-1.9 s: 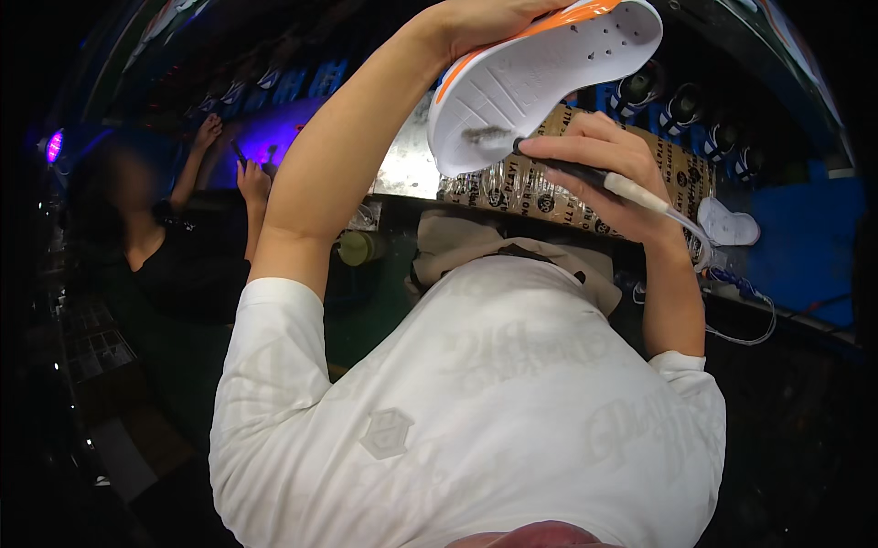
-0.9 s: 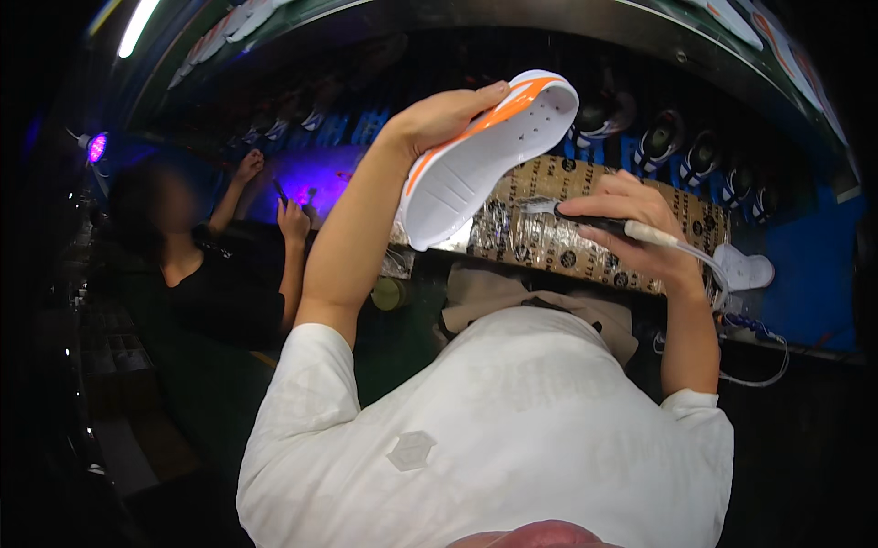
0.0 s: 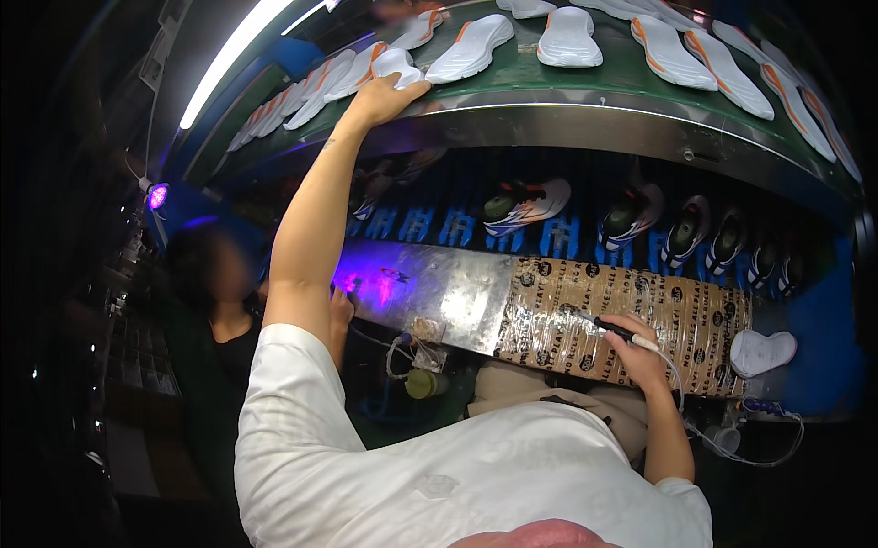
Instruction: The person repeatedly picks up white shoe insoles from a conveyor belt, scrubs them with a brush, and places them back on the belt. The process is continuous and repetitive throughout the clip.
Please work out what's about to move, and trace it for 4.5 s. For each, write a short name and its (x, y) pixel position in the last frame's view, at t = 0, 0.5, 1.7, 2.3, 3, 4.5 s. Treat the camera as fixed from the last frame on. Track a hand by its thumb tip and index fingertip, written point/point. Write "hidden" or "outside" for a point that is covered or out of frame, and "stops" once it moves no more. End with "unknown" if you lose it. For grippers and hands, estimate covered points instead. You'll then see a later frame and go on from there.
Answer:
black-handled brush with tube: (617, 330) (611, 338) (623, 324) (602, 306) (545, 311) (573, 359)
white and orange shoe sole: (395, 66) (430, 56) stops
white and orange shoe sole: (355, 71) (363, 59) (380, 116) (517, 323) (531, 311) (562, 269)
left hand: (431, 89)/(400, 75) (357, 46)/(358, 60) (293, 137)/(309, 123) (475, 277)/(536, 278) (480, 265)/(530, 251) (601, 203)/(609, 241)
right hand: (608, 339)/(606, 322) (605, 342)/(605, 325) (615, 326)/(616, 313) (596, 311)/(591, 293) (539, 317)/(522, 298) (558, 364)/(541, 347)

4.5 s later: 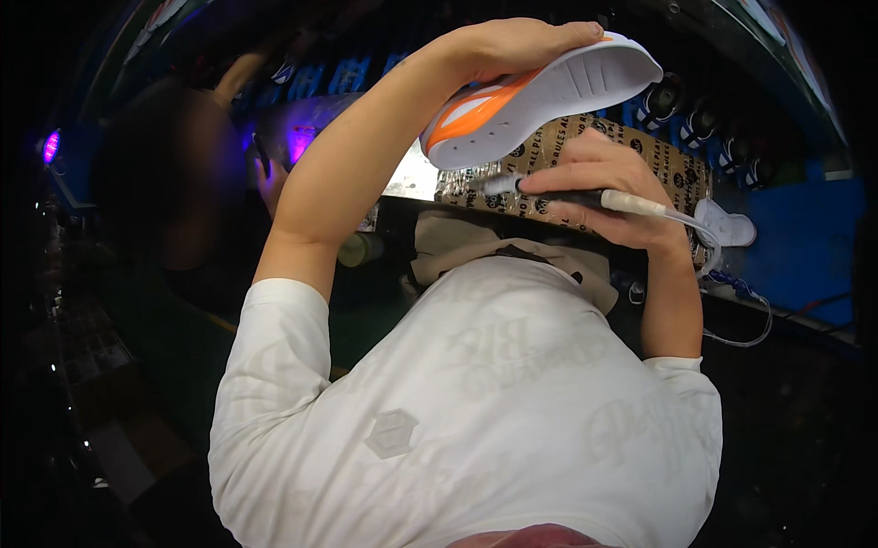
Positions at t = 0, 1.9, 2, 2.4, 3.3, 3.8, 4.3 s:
black-handled brush with tube: (569, 193) (593, 160) (594, 159) (585, 173) (577, 172) (582, 162) (587, 137)
white and orange shoe sole: (538, 96) (432, 188) (437, 186) outside hidden hidden hidden
white and orange shoe sole: outside outside outside outside outside (235, 11) (462, 167)
left hand: (599, 31)/(593, 75) (390, 172)/(449, 177) (397, 175)/(456, 176) unknown
right hand: (550, 198)/(530, 176) (585, 158)/(584, 146) (584, 161)/(584, 149) (578, 174)/(578, 164) (572, 174)/(572, 161) (574, 164)/(574, 151) (580, 138)/(574, 124)

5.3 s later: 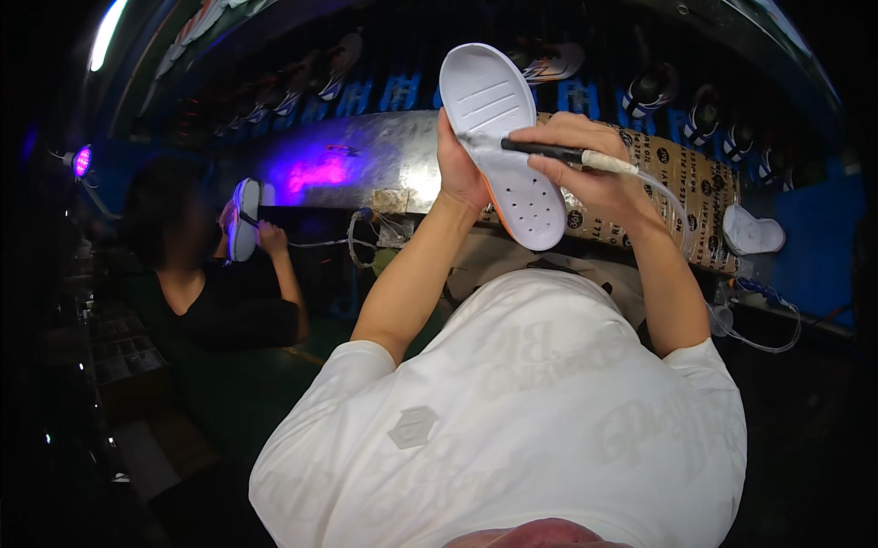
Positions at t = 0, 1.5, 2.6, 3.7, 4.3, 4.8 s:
black-handled brush with tube: (549, 151) (566, 190) (585, 150) (601, 178) (598, 182) (597, 175)
white and orange shoe sole: (501, 147) (530, 110) (406, 125) hidden hidden hidden
left hand: (444, 103)/(502, 83) (578, 34)/(564, 80) (344, 116)/(395, 90) outside outside outside
right hand: (526, 177)/(513, 154) (551, 201)/(535, 174) (577, 165)/(571, 140) (595, 181)/(595, 169) stops

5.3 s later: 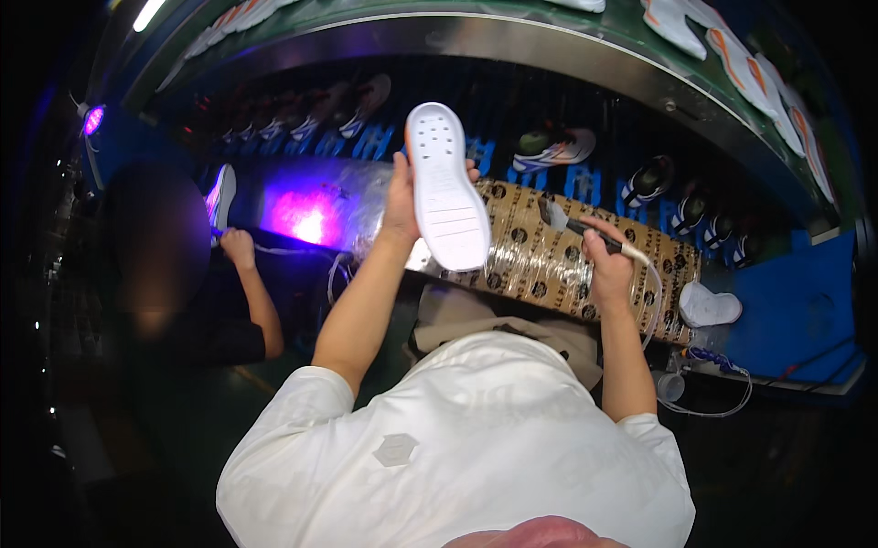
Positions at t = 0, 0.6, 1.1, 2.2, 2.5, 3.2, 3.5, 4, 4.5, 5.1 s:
black-handled brush with tube: (595, 234) (517, 221) (513, 238) (540, 250) (553, 258) (580, 272) (575, 250) (577, 252) (561, 263) (559, 266)
white and orange shoe sole: (446, 185) (489, 234) (476, 196) (521, 171) (524, 186) (488, 206) (460, 212) outside outside outside
left hand: (399, 153)/(454, 145) (443, 183)/(497, 179) (427, 145)/(492, 145) (537, 83)/(573, 113) (575, 119)/(572, 148) (536, 128)/(537, 160) (471, 139)/(496, 162) outside outside outside
right hand: (584, 233)/(581, 219) (508, 223)/(500, 202) (496, 256)/(486, 235) (515, 276)/(503, 252) (530, 279)/(515, 252) (564, 273)/(553, 247) (561, 264)/(554, 235) (571, 253)/(571, 238) (554, 264)/(555, 251) (555, 273)/(556, 257)

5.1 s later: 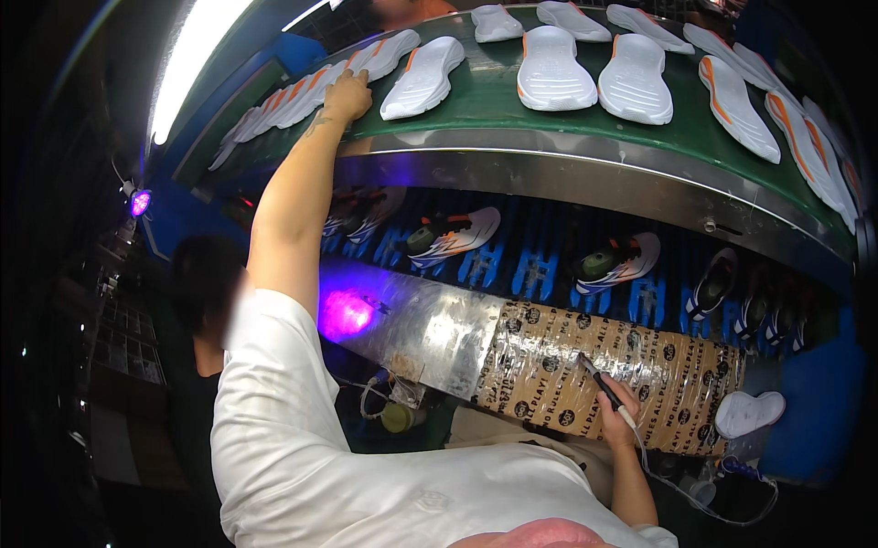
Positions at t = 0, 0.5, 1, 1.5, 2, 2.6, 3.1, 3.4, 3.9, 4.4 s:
black-handled brush with tube: (605, 388) (605, 382) (608, 375) (590, 366) (533, 372) (507, 424) (515, 447) (526, 442) (545, 440) (562, 422)
white and orange shoe sole: (346, 75) (364, 93) (354, 149) (510, 345) (522, 358) (493, 322) (491, 316) (542, 303) (539, 325) (503, 329)
left hand: (365, 92)/(361, 80) (349, 114)/(350, 107) (345, 152)/(339, 144) (458, 315)/(517, 313) (475, 320)/(529, 318) (439, 283)/(504, 288) (444, 242)/(518, 260) (527, 233)/(578, 254) (572, 290)/(571, 294) (526, 292)/(530, 286)
right hand: (600, 395)/(604, 378) (601, 389)/(604, 373) (602, 379)/(606, 363) (579, 368)/(578, 350) (526, 377)/(518, 352) (504, 428)/(486, 411) (505, 450)/(490, 434) (514, 443)/(501, 424) (535, 441)/(514, 425) (548, 427)/(534, 408)

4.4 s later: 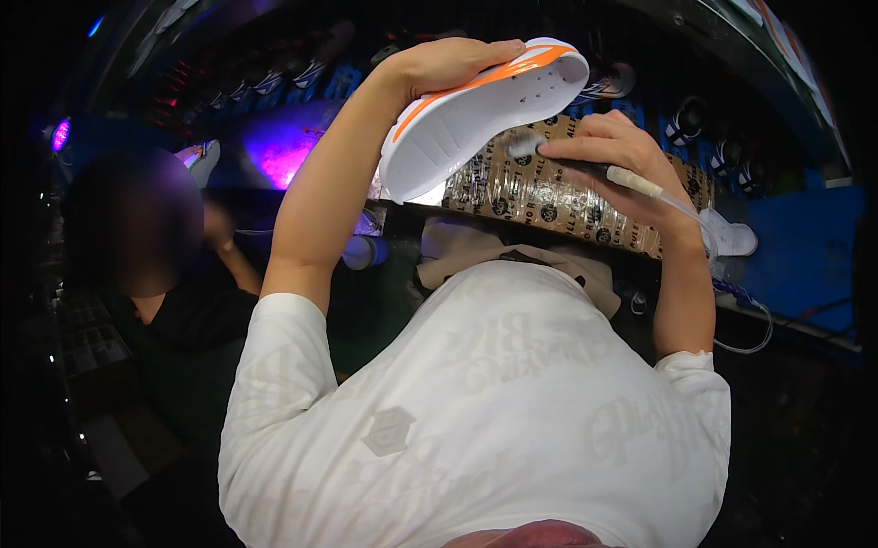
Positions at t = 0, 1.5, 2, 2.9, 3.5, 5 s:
black-handled brush with tube: (583, 164) (563, 185) (560, 176) (587, 139) (547, 119) (546, 172)
white and orange shoe sole: (477, 114) outside outside hidden hidden hidden
white and orange shoe sole: hidden outside outside (469, 136) (491, 149) (531, 75)
left hand: (517, 48)/(510, 61) outside outside (415, 99)/(474, 89) (443, 98)/(497, 91) outside/(586, 20)
right hand: (567, 176)/(551, 148) (558, 190)/(556, 172) (558, 183)/(556, 166) (575, 140)/(569, 124) (529, 138)/(517, 114) (521, 193)/(508, 161)

